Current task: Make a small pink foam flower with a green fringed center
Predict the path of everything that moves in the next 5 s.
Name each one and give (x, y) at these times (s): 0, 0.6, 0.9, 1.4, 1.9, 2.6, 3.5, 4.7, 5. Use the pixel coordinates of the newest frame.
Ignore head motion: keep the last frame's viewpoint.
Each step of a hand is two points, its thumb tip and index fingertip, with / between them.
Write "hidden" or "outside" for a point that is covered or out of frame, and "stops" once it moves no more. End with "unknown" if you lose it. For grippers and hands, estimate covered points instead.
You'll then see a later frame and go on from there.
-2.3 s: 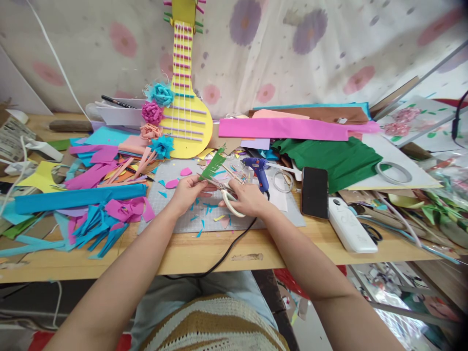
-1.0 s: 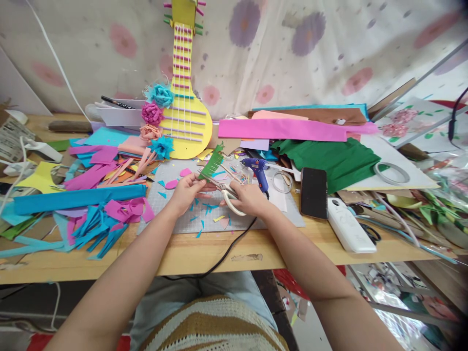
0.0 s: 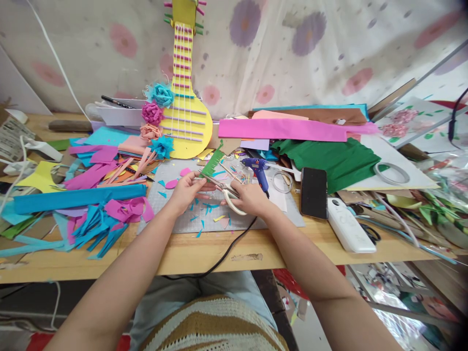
green fringed foam strip: (213, 163) (211, 164) (212, 164) (214, 164) (212, 163) (213, 165) (214, 165) (193, 164) (192, 164)
left hand: (210, 179)/(206, 178) (207, 178)/(203, 178) (207, 177)/(203, 179) (209, 179)/(204, 179) (208, 178)/(204, 179) (208, 178)/(205, 179) (209, 179)/(204, 181) (198, 172)/(193, 174) (197, 172)/(193, 174)
right hand: (222, 200)/(232, 192) (222, 202)/(232, 193) (219, 202)/(230, 194) (220, 202)/(231, 194) (221, 202)/(231, 194) (221, 201)/(232, 194) (222, 205)/(232, 198) (230, 201)/(240, 192) (239, 192)/(241, 186)

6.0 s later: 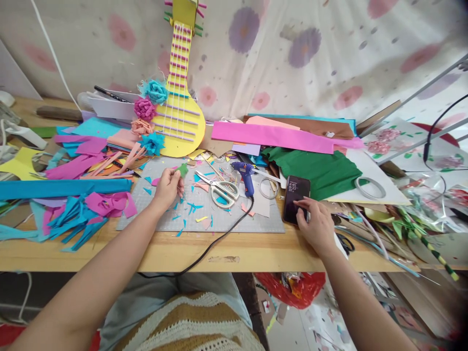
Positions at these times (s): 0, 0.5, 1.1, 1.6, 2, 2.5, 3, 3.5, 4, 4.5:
left hand: (182, 170)/(178, 176) (182, 171)/(178, 175) (178, 171)/(177, 179) (173, 173)/(173, 180) (170, 173)/(171, 179) (166, 171)/(166, 176) (167, 168)/(164, 171) (171, 167)/(166, 167) (173, 168)/(161, 162) (177, 172)/(169, 166)
right hand: (300, 210)/(297, 203) (303, 205)/(303, 192) (306, 208)/(301, 194) (301, 213)/(295, 201) (311, 213)/(307, 205) (309, 216)/(304, 208) (267, 217)/(271, 223) (204, 188)/(205, 183) (204, 185)/(196, 179) (199, 188)/(197, 173)

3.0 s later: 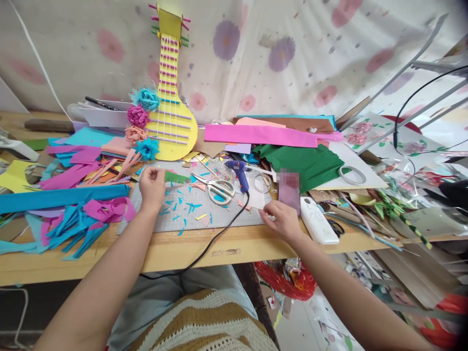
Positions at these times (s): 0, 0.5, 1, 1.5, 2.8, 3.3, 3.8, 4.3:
green fringed foam strip: (176, 177) (181, 180) (178, 180) (178, 177) (156, 166) (158, 167) (164, 167) (187, 174)
left hand: (163, 170)/(161, 174) (168, 170)/(163, 170) (170, 170)/(158, 165) (175, 174)/(166, 168) (138, 160)/(125, 159) (142, 161)/(129, 160) (153, 166)/(142, 160) (180, 180)/(182, 172)
right hand: (263, 209)/(267, 214) (201, 187)/(201, 183) (200, 185)/(193, 180) (197, 188)/(193, 174) (187, 199)/(185, 191) (200, 174)/(194, 170) (201, 185)/(190, 176) (187, 176)/(187, 176)

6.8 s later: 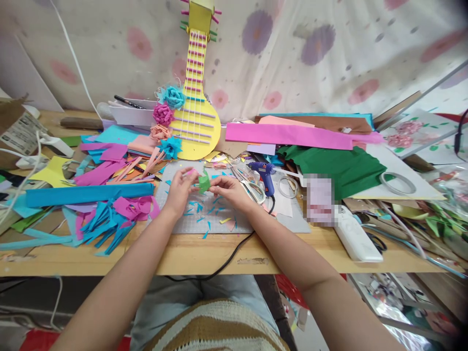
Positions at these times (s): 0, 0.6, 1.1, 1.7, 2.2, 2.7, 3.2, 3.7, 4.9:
green fringed foam strip: (204, 182) (202, 187) (202, 186) (203, 187) (204, 188) (207, 191) (209, 191) (209, 192) (203, 184)
left hand: (197, 173)/(193, 168) (202, 180)/(203, 174) (199, 174)/(202, 176) (203, 180)/(198, 180) (203, 181)/(197, 181) (211, 188)/(203, 180) (214, 190)/(205, 179) (214, 192)/(205, 177) (210, 188)/(203, 178)

